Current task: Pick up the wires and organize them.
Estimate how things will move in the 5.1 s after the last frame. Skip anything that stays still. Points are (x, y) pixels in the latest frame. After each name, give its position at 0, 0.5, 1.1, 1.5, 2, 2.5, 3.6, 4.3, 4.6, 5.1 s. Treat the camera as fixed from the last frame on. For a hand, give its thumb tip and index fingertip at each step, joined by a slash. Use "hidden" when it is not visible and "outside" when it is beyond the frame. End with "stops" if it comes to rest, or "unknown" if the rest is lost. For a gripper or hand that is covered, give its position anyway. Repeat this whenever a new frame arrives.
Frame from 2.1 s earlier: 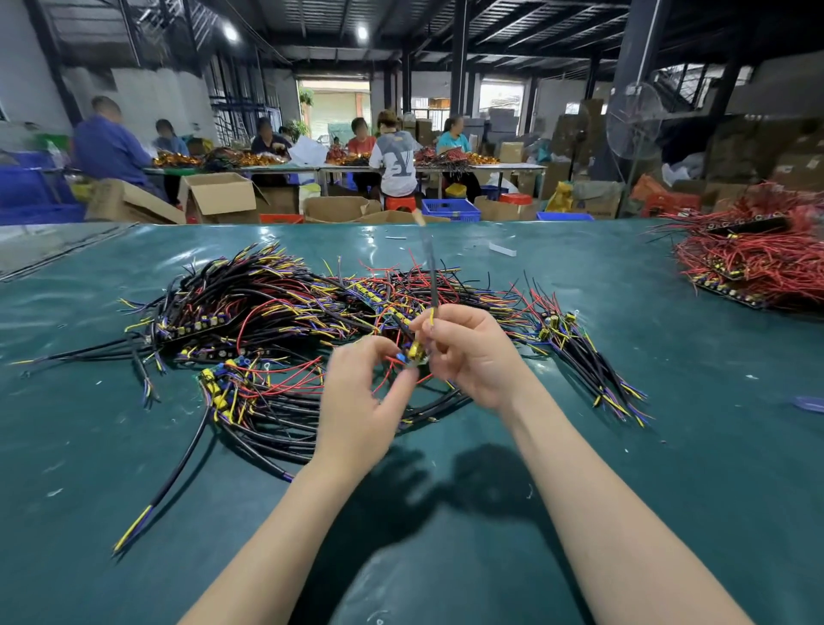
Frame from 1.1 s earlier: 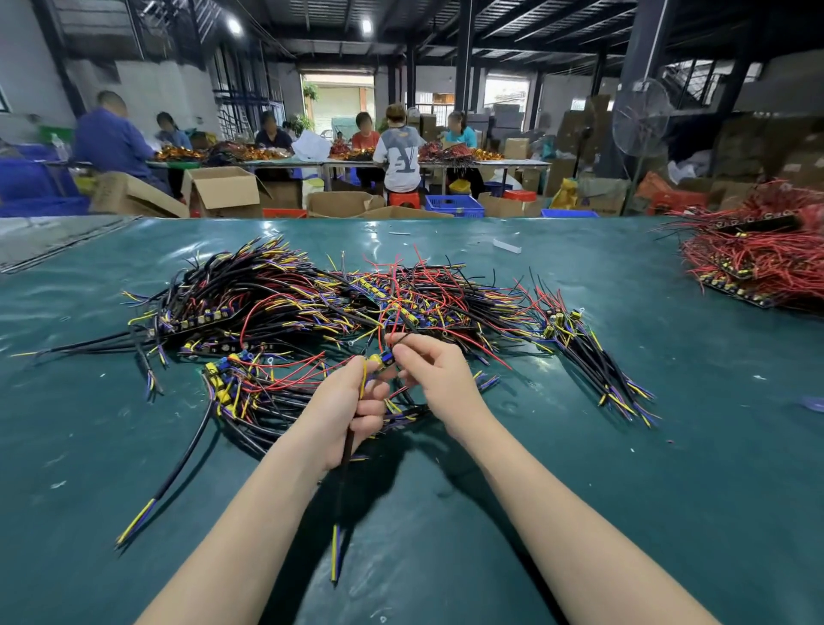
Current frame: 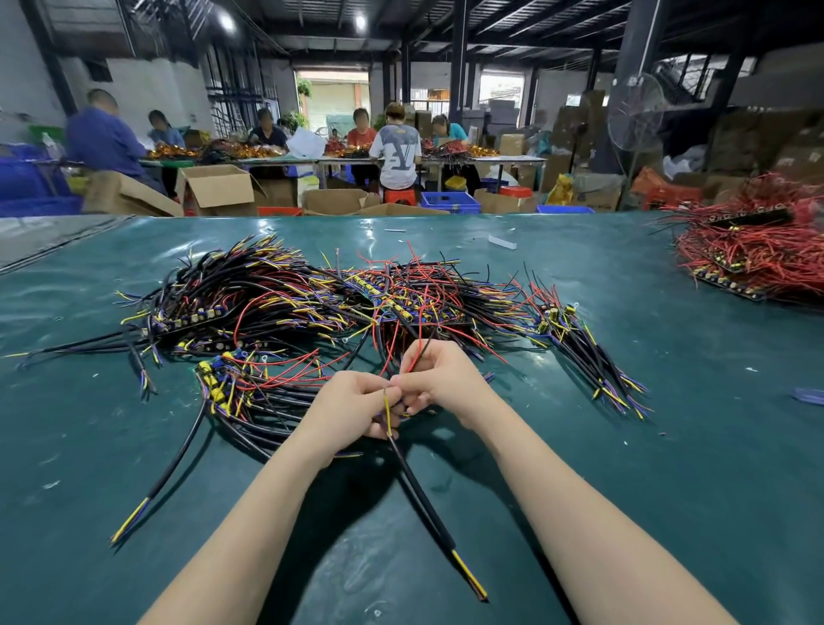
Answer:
black cable harness with red leads and yellow-blue module: (390, 397) (390, 402) (379, 394) (378, 387) (394, 400) (394, 404) (401, 412) (396, 387) (391, 380) (398, 382)
left hand: (396, 391)/(410, 401) (405, 392)/(419, 393) (394, 377)/(397, 389) (386, 363)/(401, 375) (409, 376)/(424, 379) (418, 384)/(431, 387) (429, 397)/(442, 399) (411, 373)/(419, 373) (395, 358)/(405, 358) (407, 361)/(413, 360)
right hand: (388, 382)/(405, 373) (425, 343)/(440, 346) (447, 309)/(452, 312) (383, 360)/(378, 360) (437, 323)/(430, 336) (456, 315)/(462, 318) (494, 301)/(499, 303) (402, 367)/(400, 370) (392, 352)/(387, 355) (411, 329)/(411, 332)

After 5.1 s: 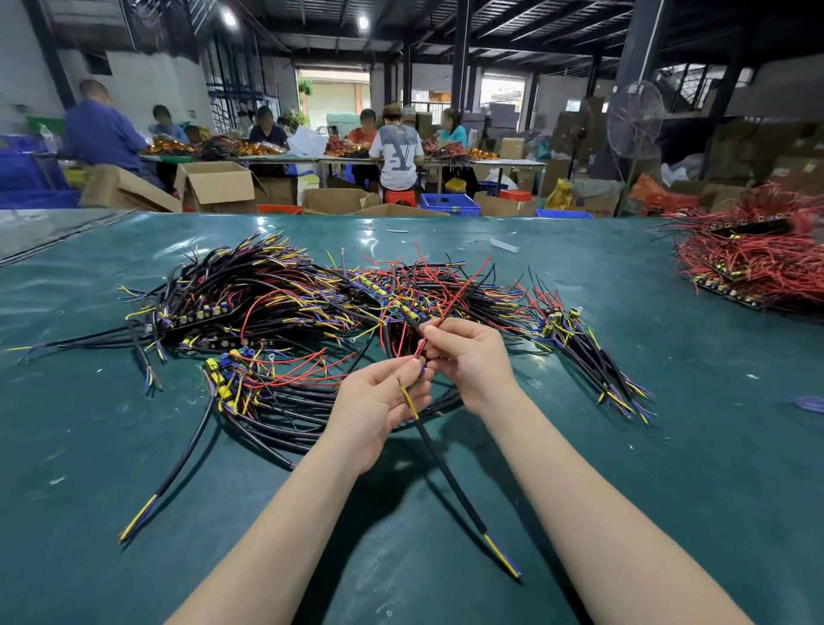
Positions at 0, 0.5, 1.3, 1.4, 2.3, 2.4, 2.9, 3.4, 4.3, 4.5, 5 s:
black cable harness with red leads and yellow-blue module: (407, 383) (421, 411) (449, 419) (448, 420) (404, 396) (404, 397) (384, 374) (346, 354) (341, 358) (347, 357) (297, 345)
left hand: (417, 362)/(423, 361) (443, 392)/(449, 398) (455, 401)/(460, 408) (461, 395)/(451, 410) (413, 368)/(429, 372) (415, 371)/(434, 386) (379, 350)/(386, 356) (322, 342)/(333, 354) (348, 347)/(325, 342) (355, 350)/(332, 343) (300, 332)/(273, 328)
right hand: (421, 330)/(422, 334) (484, 307)/(489, 311) (491, 303)/(499, 303) (484, 303)/(492, 303) (407, 355)/(407, 361) (415, 343)/(418, 348) (387, 354)/(397, 384) (369, 368)/(378, 400) (361, 390)/(353, 409) (359, 399)/(359, 420) (362, 397)/(357, 411)

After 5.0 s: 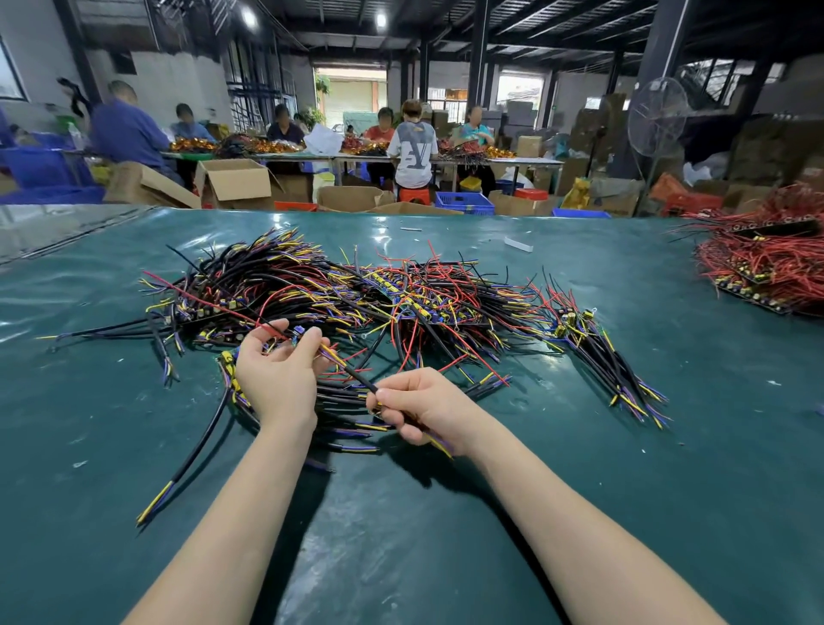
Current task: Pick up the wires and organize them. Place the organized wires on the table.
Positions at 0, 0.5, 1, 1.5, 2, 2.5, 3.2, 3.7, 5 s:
black cable harness with red leads and yellow-blue module: (309, 339) (295, 345) (302, 344) (410, 391) (419, 371) (437, 393) (352, 346) (429, 266) hidden
left hand: (313, 327)/(286, 322) (299, 334)/(279, 334) (305, 329)/(301, 332) (420, 386)/(418, 379) (413, 378)/(426, 387) (428, 403)/(447, 411) (361, 343)/(373, 341) (358, 327)/(364, 307) (404, 416)/(403, 399)
right hand: (372, 392)/(366, 406) (397, 391)/(430, 415) (402, 455)/(406, 471) (402, 369)/(401, 374) (428, 347)/(422, 356) (485, 323)/(494, 320) (399, 344)/(410, 367) (454, 321)/(454, 329) (434, 395)/(454, 419)

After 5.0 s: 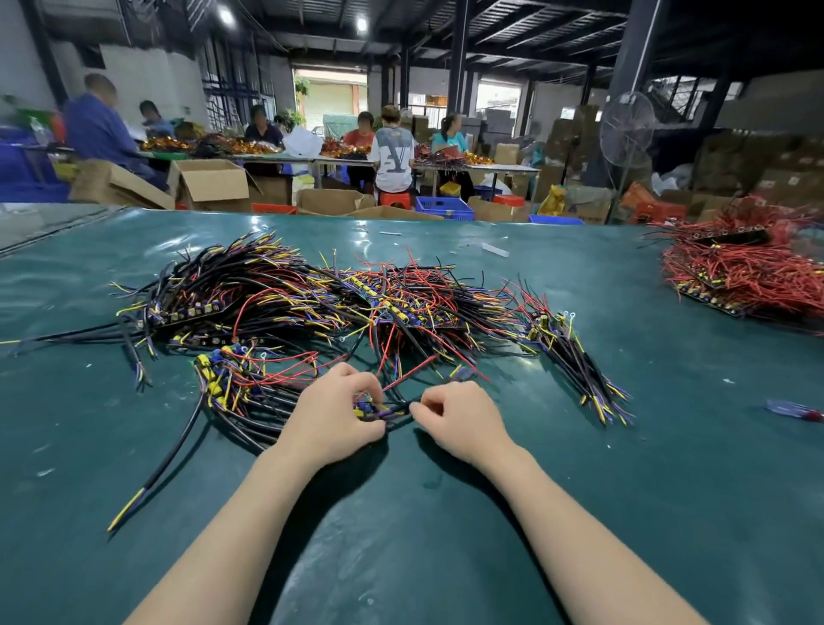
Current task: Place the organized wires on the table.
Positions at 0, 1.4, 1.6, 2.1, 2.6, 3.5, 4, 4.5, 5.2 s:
black cable harness with red leads and ring terminal: (373, 411) (398, 374) (404, 380) (406, 395) (413, 373) (424, 378) (399, 391) stops
black cable harness with red leads and ring terminal: (362, 407) (392, 367) (396, 371) (395, 390) (393, 369) (344, 382) stops
left hand: (382, 417)/(381, 401) (385, 365)/(383, 364) (393, 368)/(387, 370) (395, 374)/(391, 381) (387, 353)/(399, 358) (422, 375)/(429, 393) (374, 418)/(400, 403) (410, 379)/(421, 385) (415, 386)/(423, 377)
right hand: (411, 396)/(431, 419) (408, 392)/(395, 367) (400, 378)/(397, 369) (399, 386)/(392, 387) (406, 367)/(399, 366) (423, 364)/(415, 360) (411, 371)/(406, 379) stops

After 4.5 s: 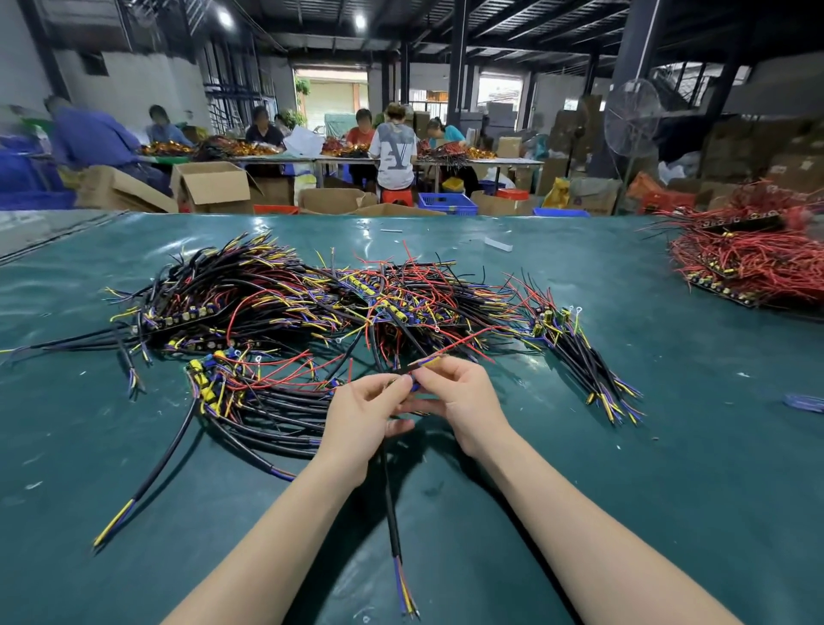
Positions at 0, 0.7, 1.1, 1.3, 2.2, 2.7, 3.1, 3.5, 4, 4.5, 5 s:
black cable harness with red leads and ring terminal: (400, 390) (401, 391) (407, 394) (415, 397) (404, 392) (408, 394) (426, 418) (381, 353) (384, 392) (383, 380) (386, 391)
left hand: (409, 381)/(419, 386) (414, 388)/(422, 378) (414, 381)/(431, 386) (422, 388)/(435, 393) (407, 382)/(417, 374) (412, 385)/(424, 390) (430, 414)/(436, 412) (377, 348)/(386, 341) (376, 363)/(380, 384) (370, 360)/(363, 358) (349, 351)/(343, 349)
right hand: (411, 373)/(409, 376) (411, 375)/(406, 376) (419, 367)/(422, 365) (440, 362)/(443, 361) (410, 363)/(410, 370) (413, 364)/(414, 369) (479, 347)/(473, 355) (504, 329)/(482, 356) (384, 379)/(383, 390) (375, 378)/(389, 394) (379, 387)/(397, 400)

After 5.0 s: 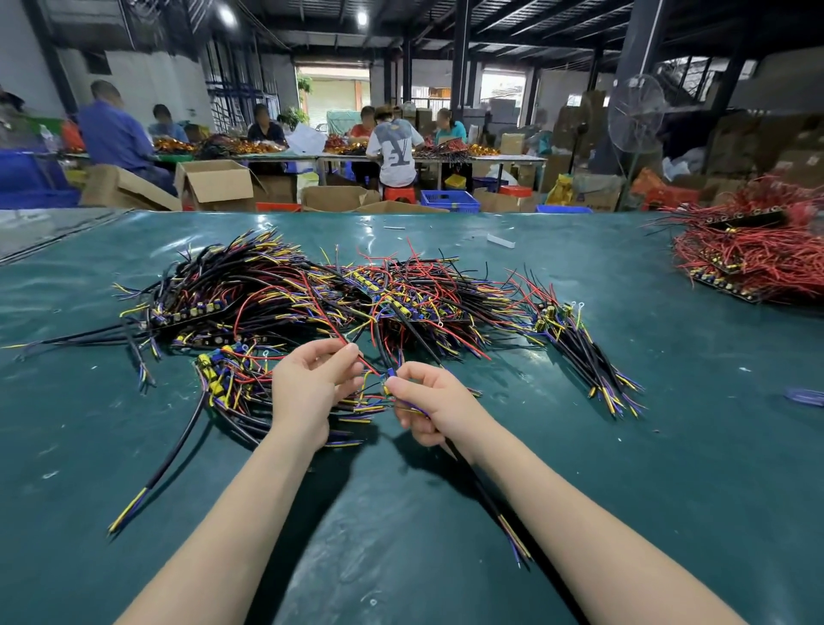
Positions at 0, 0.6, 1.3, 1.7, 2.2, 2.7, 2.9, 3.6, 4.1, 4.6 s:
black cable harness with red leads and ring terminal: (390, 384) (379, 402) (393, 384) (392, 387) (392, 388) (393, 393) (398, 391) (387, 396) (386, 413) (386, 390)
left hand: (354, 345)/(348, 344) (337, 342)/(335, 342) (364, 347)/(369, 343) (374, 374)/(383, 358) (378, 376)/(382, 363) (373, 376)/(390, 361) (379, 375)/(391, 368) (359, 353)/(353, 345) (308, 338)/(298, 335) (382, 345)/(398, 353)
right hand: (383, 380)/(401, 392) (372, 401)/(393, 405) (389, 380)/(399, 394) (387, 384)/(396, 397) (387, 385)/(399, 399) (390, 388)/(406, 404) (400, 387)/(408, 401) (381, 397)/(399, 412) (386, 414)/(402, 429) (381, 387)/(396, 404)

